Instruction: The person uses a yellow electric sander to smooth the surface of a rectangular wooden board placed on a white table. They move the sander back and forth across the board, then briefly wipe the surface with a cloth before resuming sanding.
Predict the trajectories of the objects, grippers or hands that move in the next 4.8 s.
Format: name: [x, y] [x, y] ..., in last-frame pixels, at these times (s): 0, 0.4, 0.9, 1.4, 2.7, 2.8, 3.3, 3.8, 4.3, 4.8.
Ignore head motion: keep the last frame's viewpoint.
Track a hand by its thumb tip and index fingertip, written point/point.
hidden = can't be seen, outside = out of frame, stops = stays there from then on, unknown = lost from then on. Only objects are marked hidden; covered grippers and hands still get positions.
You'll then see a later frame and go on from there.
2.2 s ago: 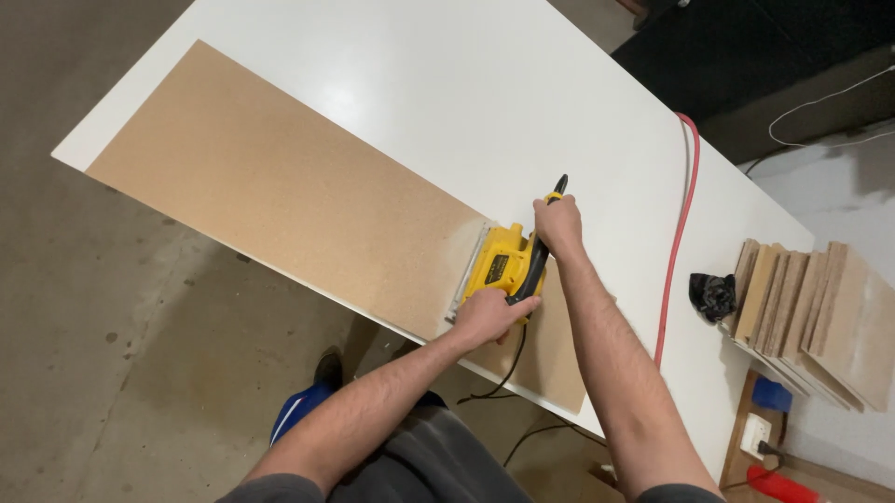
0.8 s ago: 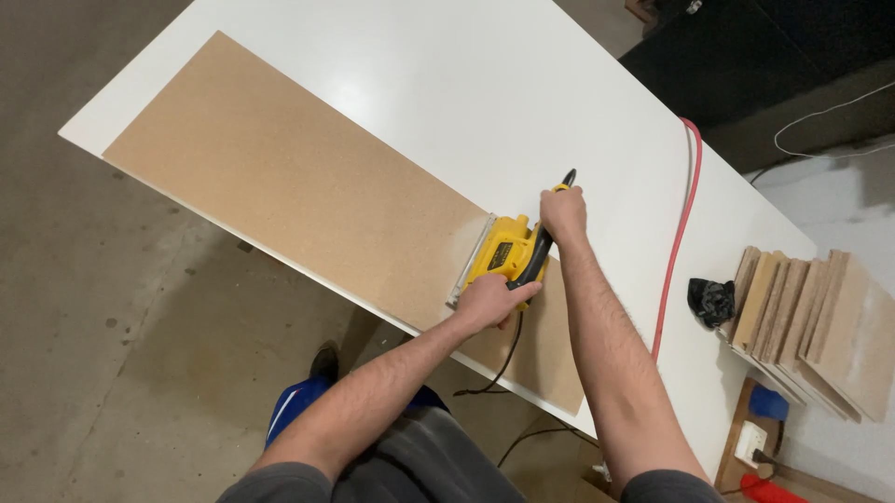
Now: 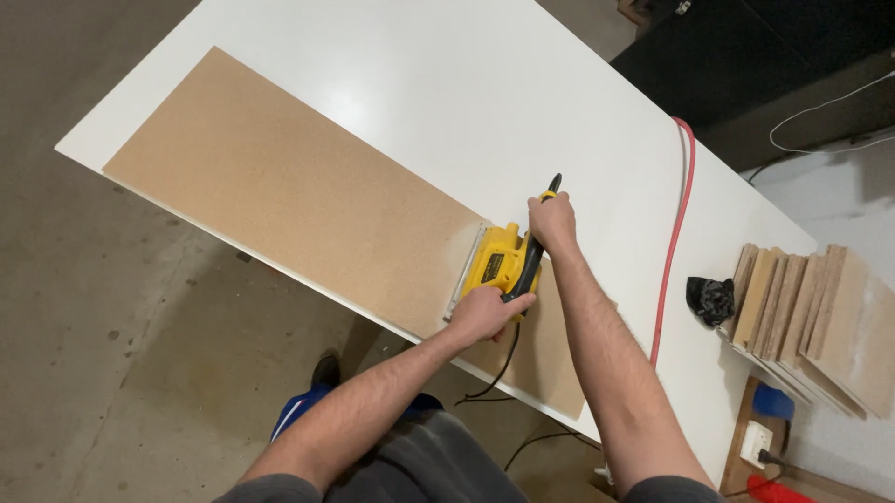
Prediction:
yellow electric sander: [501, 267] [503, 270] [509, 265] [505, 259] [507, 255] [502, 252] [506, 260] [522, 261] [550, 310] [565, 290]
left hand: [537, 296]/[505, 329] [539, 297]/[506, 330] [546, 291]/[513, 322] [540, 288]/[510, 307] [543, 280]/[513, 311] [539, 276]/[509, 306] [543, 291]/[510, 325] [546, 286]/[509, 309] [573, 273]/[544, 273] [594, 241]/[590, 244]
right hand: [529, 204]/[553, 204] [535, 205]/[559, 205] [542, 205]/[565, 205] [534, 197]/[557, 196] [532, 189]/[555, 188] [524, 184]/[549, 184] [524, 195]/[549, 194] [563, 215]/[585, 219] [571, 340]/[582, 336] [574, 327]/[585, 341]

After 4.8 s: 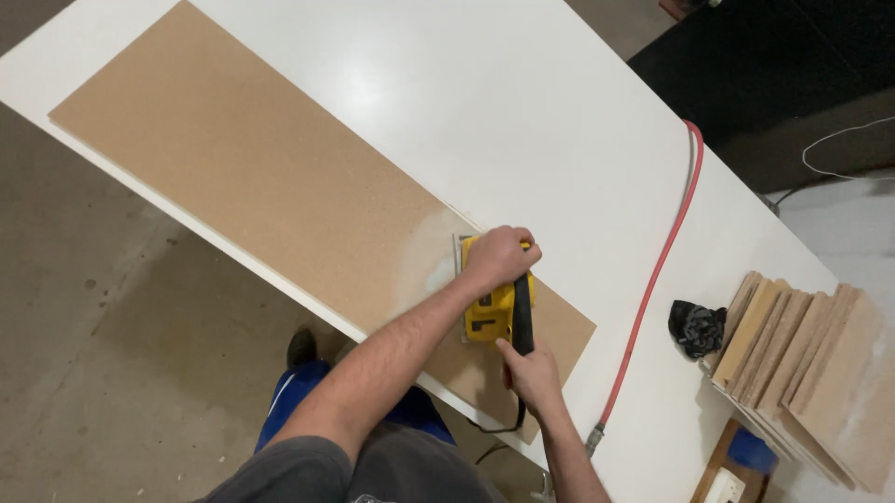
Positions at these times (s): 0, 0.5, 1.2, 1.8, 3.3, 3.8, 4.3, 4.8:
yellow electric sander: [496, 298] [483, 293] [474, 286] [484, 309] [474, 331] [472, 346] [458, 327] [461, 323]
left hand: [533, 247]/[534, 250] [530, 244]/[529, 244] [520, 235]/[521, 232] [530, 260]/[528, 263] [514, 280]/[506, 285] [504, 296]/[500, 308] [488, 272]/[485, 288] [503, 271]/[498, 274]
right hand: [500, 341]/[510, 358] [483, 334]/[488, 358] [470, 320]/[477, 339] [483, 349]/[493, 363] [477, 374]/[487, 382] [484, 391]/[494, 402] [465, 372]/[483, 389] [465, 370]/[480, 385]

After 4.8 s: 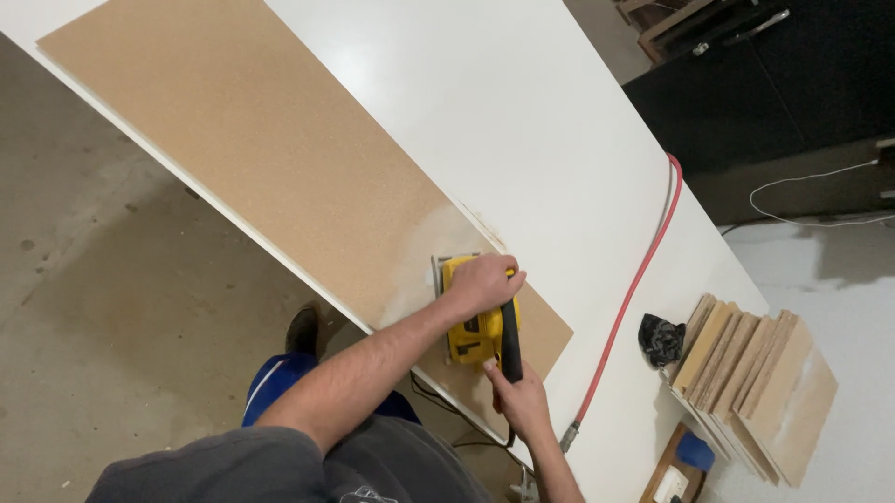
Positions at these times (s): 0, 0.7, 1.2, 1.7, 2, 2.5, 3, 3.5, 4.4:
yellow electric sander: [481, 317] [467, 343] [467, 338] [470, 337] [477, 313] stops
left hand: [527, 271]/[517, 274] [501, 304]/[486, 311] [497, 297]/[485, 305] [501, 299]/[488, 305] [508, 271]/[497, 278] [508, 269]/[496, 274] [510, 275]/[500, 285] [508, 280]/[498, 293] [512, 273]/[502, 280]
right hand: [485, 362]/[495, 377] [485, 392]/[493, 385] [492, 385]/[504, 388] [496, 382]/[510, 377] [501, 354]/[513, 346] [500, 354]/[514, 342] [502, 359]/[516, 352] stops

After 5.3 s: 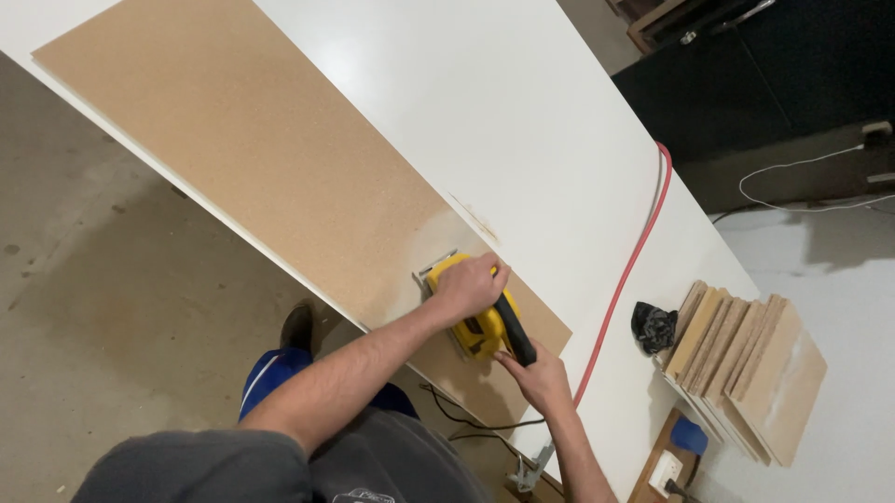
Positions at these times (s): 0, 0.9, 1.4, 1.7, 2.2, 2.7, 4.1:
yellow electric sander: [473, 310] [471, 331] [480, 339] [491, 311] [497, 319] [502, 328] [482, 339]
left hand: [509, 266]/[499, 274] [506, 293]/[493, 301] [518, 301]/[505, 310] [535, 265]/[522, 271] [540, 281]/[526, 283] [545, 291]/[531, 295] [516, 303]/[503, 309]
right hand: [495, 352]/[511, 340] [496, 374]/[510, 371] [497, 386]/[509, 390] [499, 356]/[509, 362] [511, 367]/[525, 384] [513, 375]/[523, 388] [500, 386]/[509, 387]

